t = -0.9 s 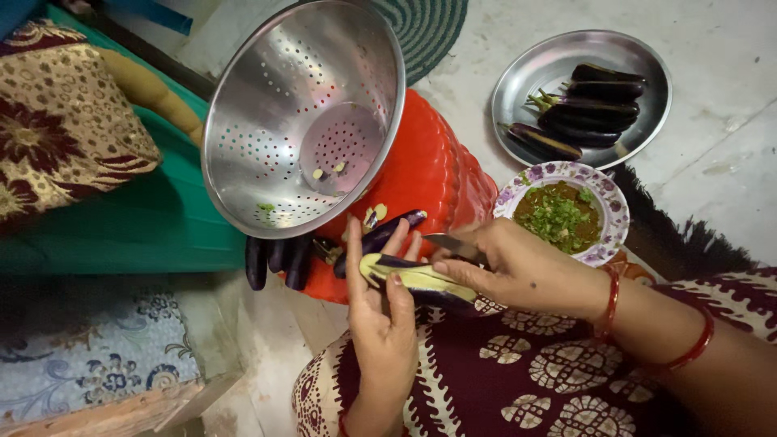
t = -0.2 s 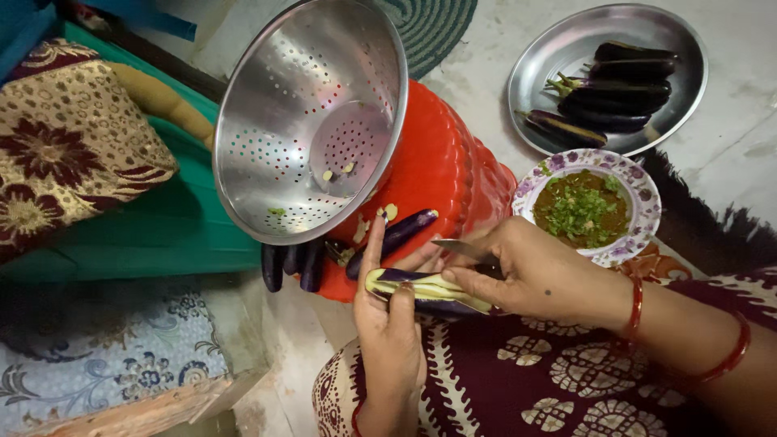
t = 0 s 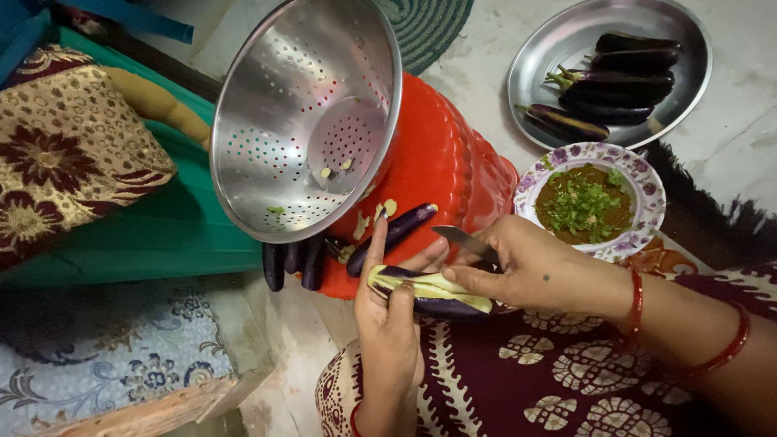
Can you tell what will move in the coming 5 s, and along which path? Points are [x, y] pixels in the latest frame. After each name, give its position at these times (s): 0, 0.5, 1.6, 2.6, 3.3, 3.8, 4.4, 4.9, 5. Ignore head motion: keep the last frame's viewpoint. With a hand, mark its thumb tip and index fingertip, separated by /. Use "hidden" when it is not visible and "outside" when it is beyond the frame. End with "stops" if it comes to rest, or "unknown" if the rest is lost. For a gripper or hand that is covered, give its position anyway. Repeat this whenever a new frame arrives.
slit purple eggplant: [430, 293] [430, 293] [424, 297] [409, 272] [409, 276] [388, 273] [380, 283] stops
knife with yellow handle: [492, 257] [477, 268] [493, 274] [468, 266] [487, 267] [478, 260] [526, 279] [514, 284] [513, 280]
left hand: [411, 280]/[380, 222] [419, 277]/[385, 223] [413, 293]/[355, 219] [423, 274]/[382, 223] [424, 275]/[383, 225] [414, 274]/[389, 237] [395, 272]/[380, 252] stops
right hand: [449, 280]/[451, 284] [439, 281]/[438, 280] [465, 303]/[457, 306] [437, 284]/[434, 270] [441, 284]/[435, 273] [435, 271]/[431, 266] [463, 288]/[442, 271] [466, 314]/[434, 265] [470, 316]/[434, 264]

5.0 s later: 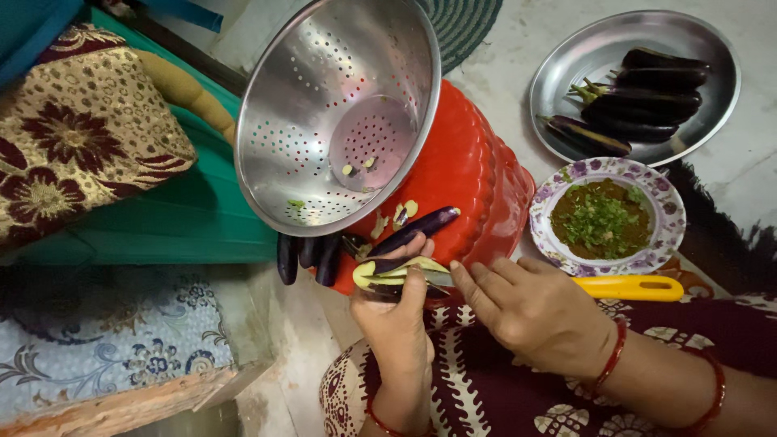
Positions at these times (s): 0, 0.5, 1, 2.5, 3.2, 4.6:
slit purple eggplant: [401, 277] [390, 280] [426, 282] [427, 280] [424, 280] [312, 292]
knife with yellow handle: [540, 284] [536, 291] [567, 298] [559, 281] [535, 260] [511, 240]
left hand: [417, 266]/[406, 245] [410, 265]/[397, 245] [448, 278]/[436, 255] [446, 280]/[436, 250] [443, 281]/[432, 252] [329, 282]/[302, 264]
right hand: [493, 316]/[461, 262] [495, 317]/[465, 275] [464, 288]/[503, 281] [460, 295]/[514, 296] [483, 313]/[503, 285] [440, 261]/[451, 252]

